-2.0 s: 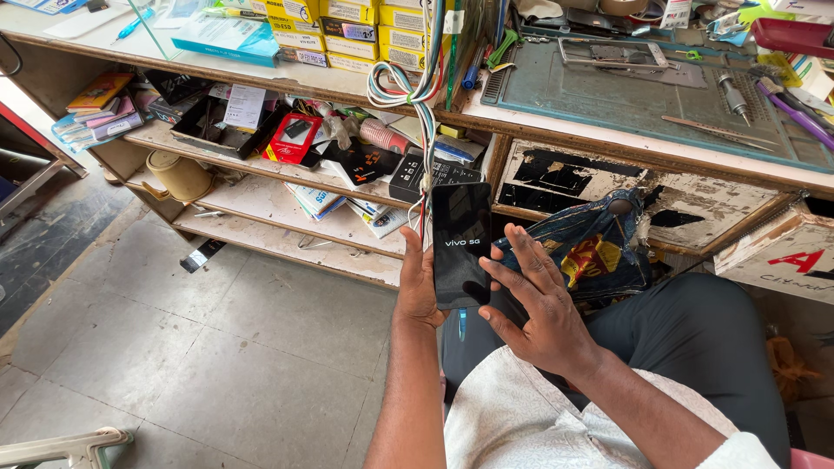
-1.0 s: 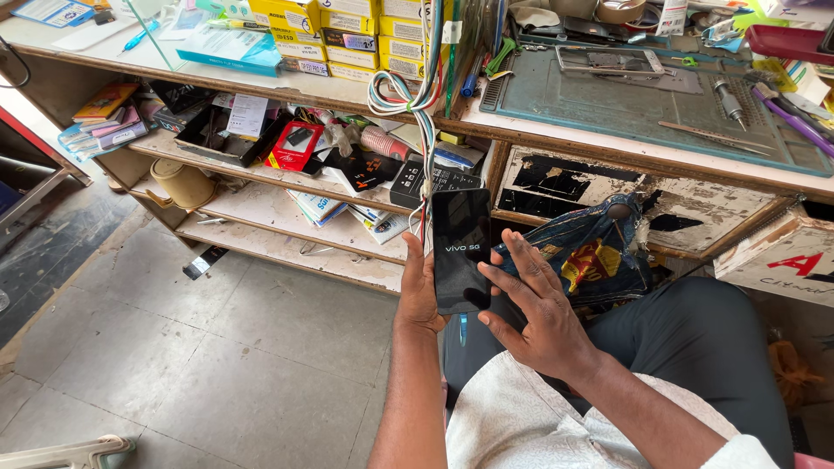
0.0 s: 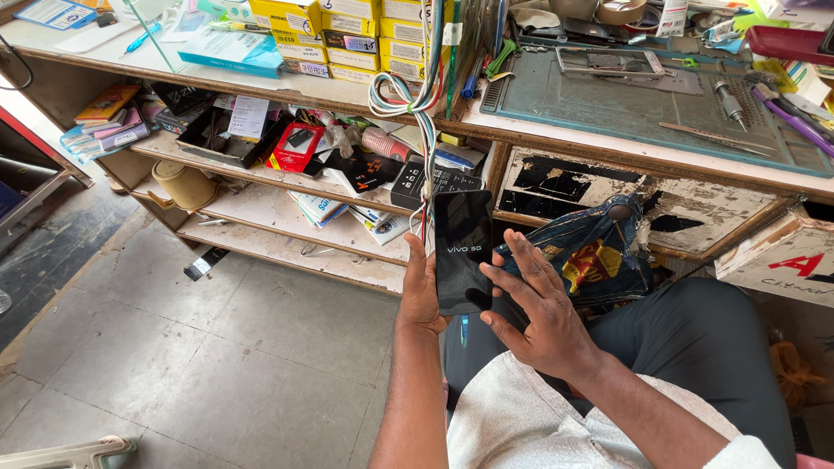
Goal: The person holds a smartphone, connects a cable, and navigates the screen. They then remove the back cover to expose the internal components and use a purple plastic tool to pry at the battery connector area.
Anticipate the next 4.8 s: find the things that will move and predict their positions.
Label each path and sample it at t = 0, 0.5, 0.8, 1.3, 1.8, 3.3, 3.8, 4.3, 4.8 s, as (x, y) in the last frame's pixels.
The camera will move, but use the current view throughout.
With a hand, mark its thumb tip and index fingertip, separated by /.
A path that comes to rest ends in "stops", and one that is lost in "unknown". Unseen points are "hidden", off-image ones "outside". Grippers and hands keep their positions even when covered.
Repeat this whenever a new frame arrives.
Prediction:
left hand: (406, 236)/(469, 238) (403, 234)/(480, 241) (402, 236)/(479, 236) (406, 238)/(477, 235) (410, 238)/(472, 240) (414, 238)/(473, 238) (415, 236)/(472, 239) (412, 237)/(487, 242) (403, 237)/(485, 241)
right hand: (482, 317)/(482, 268) (504, 304)/(523, 246) (496, 308)/(507, 254) (486, 318)/(489, 269) (483, 317)/(481, 285) (465, 324)/(461, 265) (463, 330)/(459, 292) (494, 297)/(498, 249) (480, 319)/(498, 248)

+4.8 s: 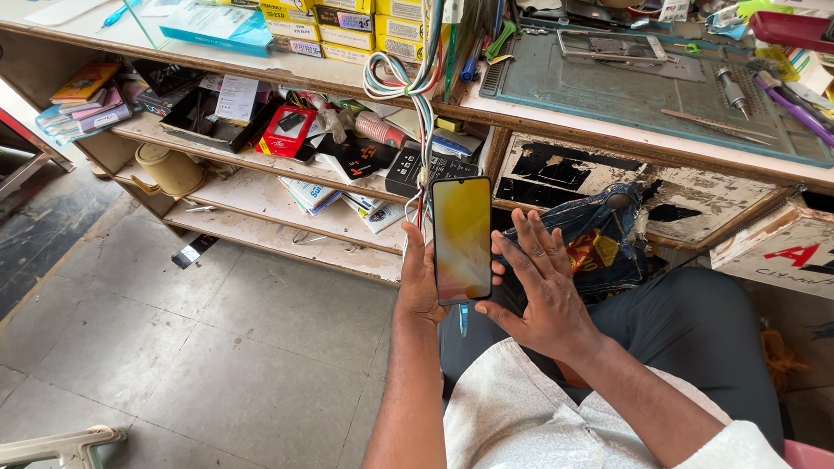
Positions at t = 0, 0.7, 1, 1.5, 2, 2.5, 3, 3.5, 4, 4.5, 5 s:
left hand: (399, 224)/(483, 228) (402, 220)/(479, 223) (414, 219)/(473, 217) (416, 220)/(470, 209) (413, 217)/(487, 222) (415, 217)/(487, 225) (410, 220)/(467, 206) (411, 220)/(474, 212) (409, 221)/(474, 217) (408, 221)/(472, 216) (409, 222)/(466, 211)
right hand: (478, 308)/(497, 236) (480, 311)/(500, 239) (479, 310)/(501, 240) (482, 311)/(508, 242) (481, 310)/(506, 243) (480, 309)/(500, 243) (486, 304)/(495, 250) (488, 308)/(497, 255) (482, 313)/(481, 292) stops

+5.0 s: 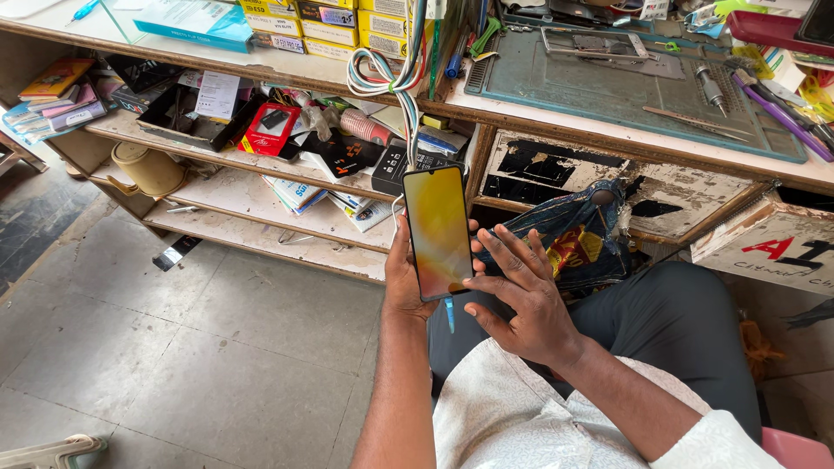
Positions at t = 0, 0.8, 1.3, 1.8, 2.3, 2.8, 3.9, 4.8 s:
black Vivo smartphone: (438, 233) (458, 243) (450, 236) (450, 237) (462, 244) stops
left hand: (396, 220)/(453, 208) (423, 222)/(473, 218) (411, 220)/(449, 216) (410, 220)/(448, 213) (427, 220)/(477, 222) (424, 221)/(458, 221) (428, 223)/(473, 225) (425, 223)/(472, 229)
right hand: (468, 309)/(468, 289) (474, 258)/(490, 190) (467, 299)/(462, 258) (460, 308)/(458, 279) (485, 254)/(501, 187) (478, 281)/(477, 252) (478, 275)/(483, 238) (482, 278)/(489, 236)

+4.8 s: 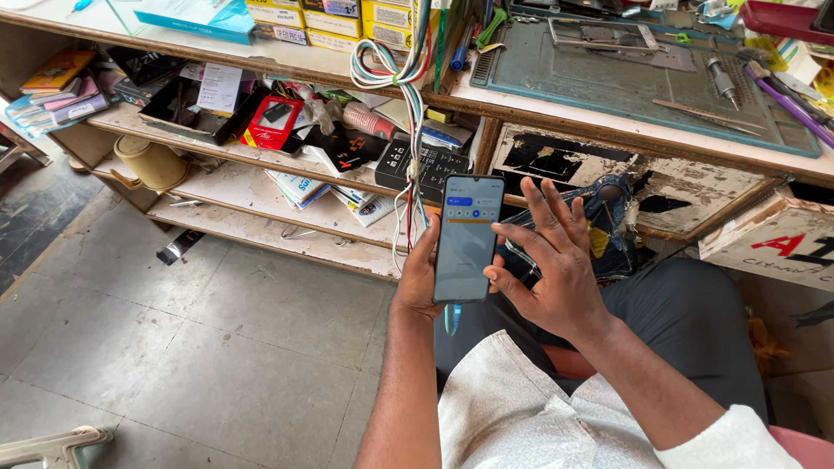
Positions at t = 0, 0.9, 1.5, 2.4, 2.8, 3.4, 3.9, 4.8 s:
black Vivo smartphone: (468, 240) (469, 239) (567, 244) (461, 233) (458, 235) (459, 231) (452, 232) (458, 234)
left hand: (430, 218)/(478, 224) (431, 218)/(477, 217) (522, 223)/(567, 231) (420, 213)/(468, 210) (419, 214)/(471, 212) (418, 211)/(470, 206) (409, 216)/(465, 208) (416, 216)/(463, 209)
right hand: (488, 275)/(495, 232) (480, 275)/(487, 230) (661, 288)/(587, 284) (489, 293)/(483, 276) (489, 277)/(491, 229) (473, 306)/(469, 266) (442, 345)/(427, 298) (465, 301)/(461, 249)

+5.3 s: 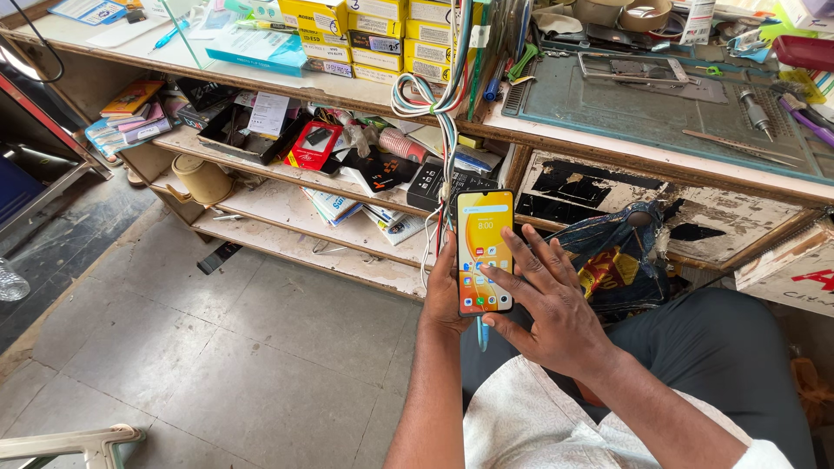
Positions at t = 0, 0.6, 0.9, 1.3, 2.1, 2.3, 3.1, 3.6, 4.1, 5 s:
black Vivo smartphone: (485, 253) (487, 255) (487, 250) (487, 252) (491, 253) (489, 255) (491, 259) (487, 255) (485, 253) (502, 262)
left hand: (444, 235)/(480, 230) (446, 237)/(484, 228) (447, 236)/(484, 228) (447, 235)/(483, 229) (452, 235)/(487, 231) (452, 235)/(486, 230) (455, 238)/(489, 236) (448, 237)/(486, 230) (446, 234)/(481, 229) (468, 236)/(502, 235)
right hand: (486, 322)/(483, 273) (488, 317)/(486, 270) (484, 319)/(481, 272) (491, 315)/(489, 268) (498, 295)/(498, 247) (494, 307)/(488, 256) (499, 301)/(488, 242) (497, 348)/(474, 293) (501, 336)/(479, 294) (500, 302)/(493, 239)

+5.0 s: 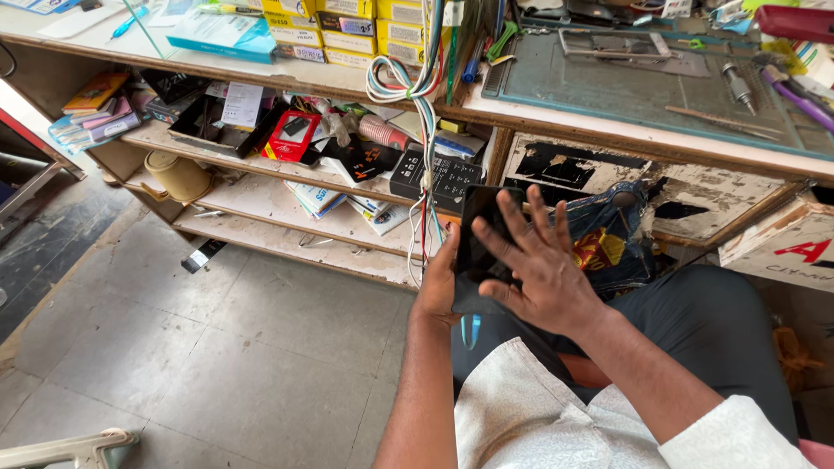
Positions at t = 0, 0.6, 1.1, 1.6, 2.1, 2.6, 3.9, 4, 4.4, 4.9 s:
black Vivo smartphone: (485, 249) (478, 244) (459, 236) (452, 234) (451, 233) (453, 233) (448, 232) (447, 232) (445, 233) (453, 234)
left hand: (449, 224)/(484, 222) (438, 223)/(472, 217) (416, 223)/(454, 208) (409, 224)/(457, 206) (411, 224)/(463, 211) (411, 222)/(464, 210) (404, 220)/(471, 212) (402, 222)/(470, 213) (400, 223)/(470, 213) (410, 221)/(478, 216)
right hand: (483, 290)/(473, 227) (489, 293)/(479, 241) (480, 306)/(472, 250) (479, 309)/(470, 254) (478, 308)/(471, 253) (477, 310)/(472, 253) (486, 295)/(489, 238) (488, 289)/(492, 236) (487, 289)/(492, 244) (487, 292)/(491, 247)

